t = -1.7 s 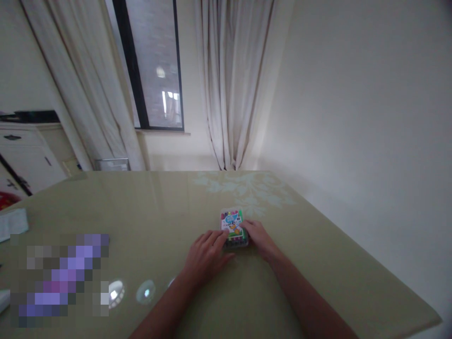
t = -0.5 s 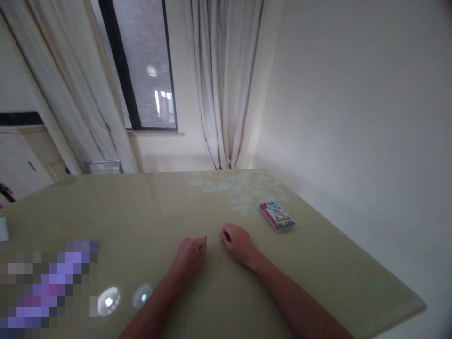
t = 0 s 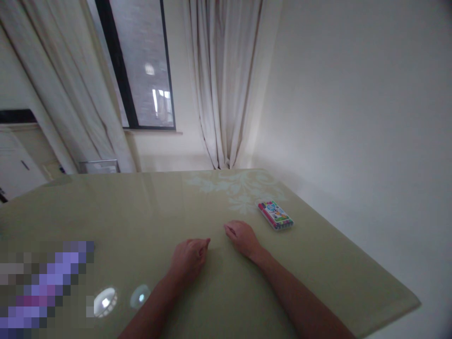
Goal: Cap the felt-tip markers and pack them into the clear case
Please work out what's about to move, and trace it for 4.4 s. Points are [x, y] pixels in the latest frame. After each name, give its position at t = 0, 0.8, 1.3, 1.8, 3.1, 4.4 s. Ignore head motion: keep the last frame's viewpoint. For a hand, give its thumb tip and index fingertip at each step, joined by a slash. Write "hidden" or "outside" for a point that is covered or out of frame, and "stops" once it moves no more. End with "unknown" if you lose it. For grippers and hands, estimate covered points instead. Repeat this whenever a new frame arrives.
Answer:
clear plastic marker case with colourful label: [275, 215] [274, 214] [253, 220] [220, 228] [216, 226] [227, 234]
left hand: [208, 241]/[200, 257] [205, 235]/[199, 252] [199, 239]/[209, 232] [217, 249]/[220, 229] [204, 235]/[207, 228] [201, 233]/[199, 224]
right hand: [225, 227]/[228, 236] [266, 209]/[283, 213] [253, 213]/[260, 212] [222, 223]/[228, 216] [228, 224]/[221, 217] [247, 215]/[242, 210]

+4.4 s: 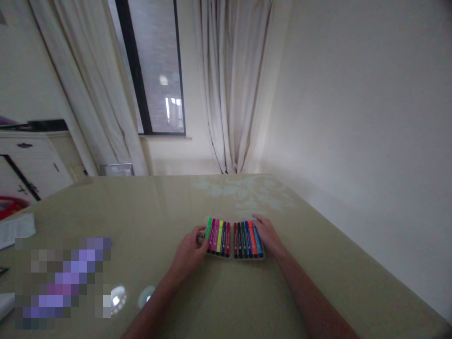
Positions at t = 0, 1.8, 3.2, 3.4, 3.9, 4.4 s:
green and magenta marker pair: [210, 235] [217, 238] [190, 221] [181, 230] [180, 236] [180, 236]
yellow and pink marker pair: [218, 236] [218, 236] [218, 236] [218, 236] [218, 236] [230, 242]
left hand: [207, 237]/[206, 227] [230, 260]/[231, 239] [191, 230]/[197, 229] [179, 236]/[182, 223] [211, 239]/[210, 232] [232, 259]/[232, 237]
right hand: [254, 221]/[249, 216] [221, 224]/[215, 228] [223, 207]/[222, 216] [221, 215]/[225, 224] [218, 219]/[221, 224] [222, 211]/[225, 221]

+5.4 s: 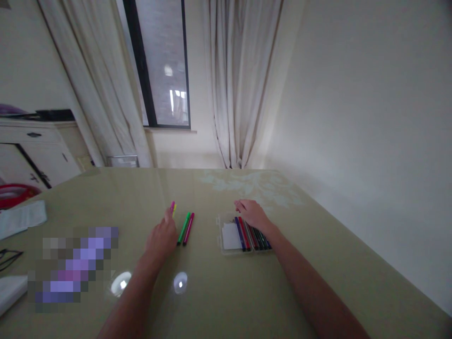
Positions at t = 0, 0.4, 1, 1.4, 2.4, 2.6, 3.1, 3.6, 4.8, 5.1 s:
yellow and pink marker pair: [171, 213] [183, 222] [184, 220] [184, 220] [184, 220] [183, 213] [174, 215] [168, 223] stops
navy and red marker pair: [242, 234] [242, 234] [247, 237] [248, 222] [192, 216] [193, 215] [185, 214] stops
brown and black marker pair: [253, 238] [253, 238] [253, 238] [253, 238] [253, 238] [253, 238] [253, 238] [257, 240] [190, 210] [191, 214]
left hand: [171, 225]/[175, 212] [179, 221]/[178, 225] [237, 252]/[243, 237] [238, 251]/[239, 225] [196, 228]/[196, 228] [195, 229]/[196, 223] [190, 224]/[191, 220] [238, 254]/[241, 240] [184, 223]/[190, 209] [185, 224]/[188, 218]
right hand: [236, 200]/[238, 212] [230, 210]/[232, 216] [232, 205]/[234, 214] [238, 187]/[246, 203] [240, 205]/[242, 215] [240, 206]/[242, 215] [239, 207]/[242, 215] [237, 206]/[241, 216] [253, 190]/[253, 201] [250, 208]/[252, 217]

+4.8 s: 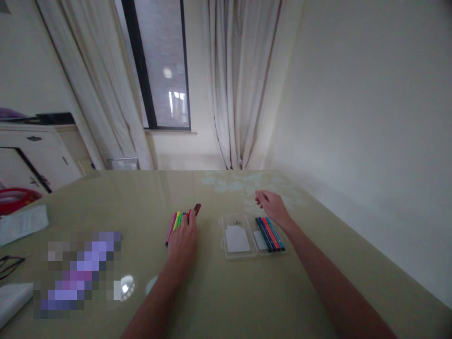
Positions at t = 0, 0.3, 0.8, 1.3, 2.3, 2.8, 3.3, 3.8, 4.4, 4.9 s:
brown and black marker pair: [195, 213] [195, 217] [198, 215] [199, 222] stops
dark green marker: [263, 234] [263, 234] [263, 234] [267, 241] [207, 212] [198, 217] [193, 228] stops
dark blue marker: [268, 234] [268, 234] [268, 234] [271, 243] [210, 212] [200, 218] [198, 226] stops
orange marker: [272, 234] [272, 234] [272, 234] [272, 234] [272, 234] [272, 234] [272, 234] [275, 240] [268, 230] [214, 216]
light blue marker: [276, 234] [276, 234] [276, 234] [276, 234] [276, 234] [276, 234] [276, 234] [283, 243] [273, 234] [219, 226]
left hand: [187, 225]/[193, 212] [189, 226]/[191, 220] [203, 225]/[200, 219] [241, 256]/[242, 241] [204, 226]/[205, 212] [195, 226]/[195, 218] [227, 240]/[230, 228] [242, 256]/[247, 245] [247, 255]/[246, 234] [212, 228]/[215, 217]
right hand: [256, 191]/[256, 203] [253, 209]/[255, 219] [250, 212]/[254, 219] [250, 208]/[255, 216] [248, 192]/[245, 201] [259, 211]/[261, 219] [257, 212]/[261, 219] [257, 212]/[263, 219] [268, 200]/[273, 215] [230, 225]/[229, 217]

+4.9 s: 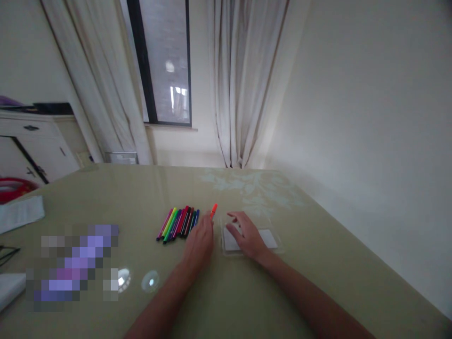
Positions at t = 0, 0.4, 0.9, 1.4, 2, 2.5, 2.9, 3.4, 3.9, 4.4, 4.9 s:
clear plastic marker case with colourful label: [253, 236] [255, 234] [257, 232] [257, 233] [258, 232] [258, 233] [256, 233] [259, 234] [256, 234] [260, 231] [262, 231]
green and magenta marker pair: [172, 227] [172, 227] [163, 230] [169, 216] [168, 215] [164, 224] [161, 225] [159, 225] [160, 222] stops
yellow and pink marker pair: [167, 223] [167, 223] [159, 224] [165, 213] [160, 222] [159, 221] [158, 220] [157, 220] stops
navy and red marker pair: [182, 221] [182, 221] [176, 216] [177, 216] [179, 212] hidden hidden hidden hidden hidden hidden
dark blue marker: [196, 218] [194, 217] [193, 215] [189, 222] [192, 216] [193, 211] [192, 211] [194, 210] [183, 223] stops
orange marker: [213, 214] [205, 217] [197, 220] [193, 225] [196, 218] [202, 213] [197, 212] [194, 217] [194, 218] [194, 218] [188, 219]
light blue marker: [224, 226] [200, 221] [192, 225] [189, 227] [192, 222] [197, 213] [193, 211] [191, 216] [190, 217] [190, 217] [184, 217]
left hand: [210, 225]/[213, 214] [202, 226]/[206, 215] [195, 223]/[192, 209] [175, 215]/[163, 211] [189, 217]/[177, 209] [198, 212]/[191, 206] [193, 214]/[189, 207] [192, 219]/[193, 211] [192, 219]/[192, 212] [191, 220]/[191, 213] [185, 223]/[181, 210]
right hand: [228, 223]/[227, 215] [227, 231]/[226, 225] [231, 231]/[228, 224] [231, 231]/[227, 223] [231, 230]/[228, 224] [231, 230]/[228, 224] [229, 227]/[227, 223] [225, 231]/[225, 224] [222, 237]/[223, 228] [228, 235]/[228, 228] [230, 233]/[230, 227]

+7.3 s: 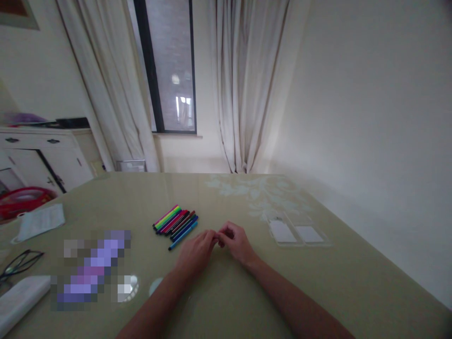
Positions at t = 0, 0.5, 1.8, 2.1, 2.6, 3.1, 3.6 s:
dark blue marker: [185, 229] [185, 229] [185, 229] [185, 229] [188, 224] [191, 221] [208, 229]
orange marker: [215, 236] [204, 237] [207, 243] stops
light blue marker: [183, 236] [183, 236] [210, 232] [215, 240] [199, 227] [203, 238] [203, 238]
orange marker cap: [221, 234] [230, 225] hidden [229, 225] stops
light blue marker cap: hidden hidden [217, 229] [228, 226] [244, 220] [238, 225] [238, 227]
left hand: [213, 240]/[214, 243] [204, 237]/[207, 233] [206, 235]/[208, 233] [217, 242]/[216, 242] [195, 229]/[201, 219] [191, 226]/[194, 226] [203, 230]/[205, 228]
right hand: [214, 234]/[218, 237] [229, 223]/[229, 226] [222, 228]/[221, 224] [215, 238]/[214, 238] [245, 220]/[241, 218] [241, 226]/[238, 226] [226, 225]/[225, 219]

